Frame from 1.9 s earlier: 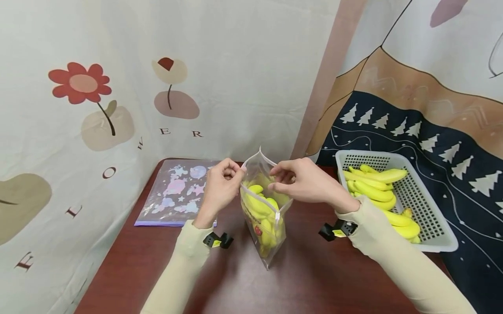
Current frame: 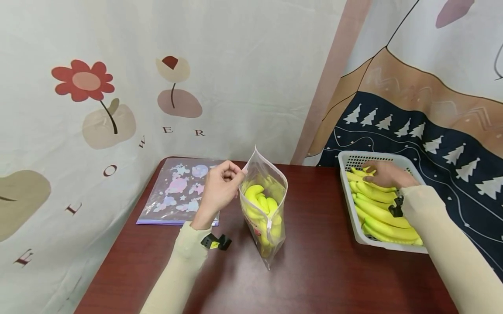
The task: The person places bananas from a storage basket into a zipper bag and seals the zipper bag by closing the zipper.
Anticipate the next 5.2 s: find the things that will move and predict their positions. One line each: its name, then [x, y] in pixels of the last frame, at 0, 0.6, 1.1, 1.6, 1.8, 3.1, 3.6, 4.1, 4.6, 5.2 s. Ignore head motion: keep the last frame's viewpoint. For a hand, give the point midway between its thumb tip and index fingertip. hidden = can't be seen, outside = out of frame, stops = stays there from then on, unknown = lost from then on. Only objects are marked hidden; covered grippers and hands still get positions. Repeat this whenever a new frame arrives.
yellow banana: [361, 180] [362, 182] [361, 182] [363, 175] [363, 174] [338, 164] [329, 158] [301, 156] [275, 178] [266, 197]
right hand: [357, 174] [361, 182] [361, 182] [361, 175] [359, 172] [336, 162] [323, 159] [296, 153] [271, 173] [268, 181]

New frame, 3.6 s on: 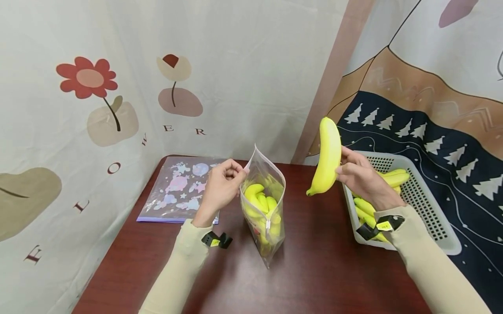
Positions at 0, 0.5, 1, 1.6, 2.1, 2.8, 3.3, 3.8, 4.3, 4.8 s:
yellow banana: [329, 157] [301, 154] [275, 176] [266, 195] [270, 192] stops
yellow banana: [395, 180] [395, 180] [395, 180] [395, 180] [395, 180] [395, 180] [395, 180] [395, 180] [365, 179] [364, 179]
right hand: [323, 158] [297, 152] [272, 171] [269, 180] [278, 175] [320, 160] [348, 161] [363, 172] [375, 181] [378, 182]

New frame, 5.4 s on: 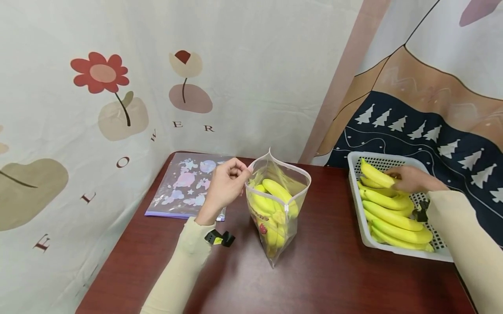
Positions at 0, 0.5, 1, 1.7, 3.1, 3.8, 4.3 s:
yellow banana: [379, 177] [381, 169] [379, 169] [359, 164] [289, 169] [280, 191] [270, 203]
right hand: [383, 182] [377, 175] [372, 167] [351, 164] [283, 177] [277, 197] [272, 190]

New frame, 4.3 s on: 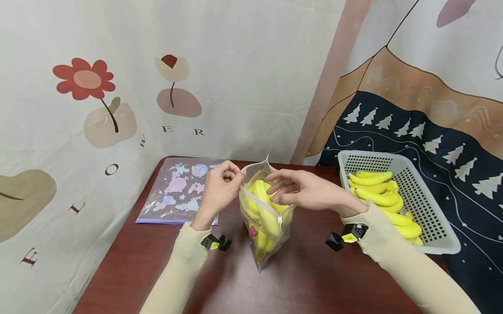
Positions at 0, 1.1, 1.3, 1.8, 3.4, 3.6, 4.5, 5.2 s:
yellow banana: [372, 180] [372, 180] [372, 180] [372, 180] [363, 182] [362, 182] [362, 178] [359, 164]
left hand: [237, 174] [232, 175] [231, 175] [231, 176] [227, 177] stops
right hand: [264, 191] [321, 161] [332, 159] [349, 165] [368, 187] [368, 188] [363, 179] [356, 159]

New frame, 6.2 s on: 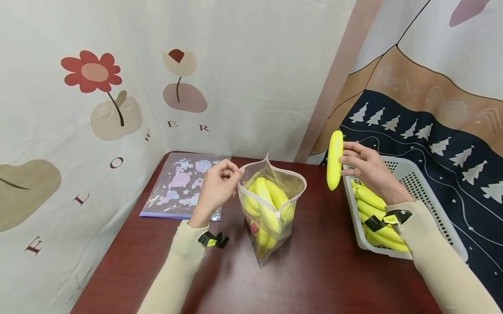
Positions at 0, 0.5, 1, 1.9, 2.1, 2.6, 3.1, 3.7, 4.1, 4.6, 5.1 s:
yellow banana: [335, 160] [303, 161] [276, 170] [270, 189] [273, 191] [278, 197] stops
right hand: [332, 150] [299, 153] [272, 161] [267, 191] [270, 186] [288, 171] [321, 156] [345, 157] [358, 163] [366, 170] [367, 179]

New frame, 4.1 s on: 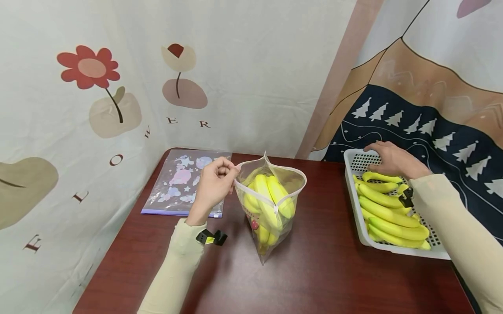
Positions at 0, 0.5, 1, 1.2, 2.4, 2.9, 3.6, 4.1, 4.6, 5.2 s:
small yellow banana: [382, 177] [382, 177] [382, 177] [374, 176] [372, 176] [374, 171] [369, 160] [362, 157] [360, 154] [331, 154]
right hand: [360, 160] [369, 167] [369, 176] [369, 177] [360, 173] [363, 163] [359, 148] [351, 143] [332, 139] [307, 140]

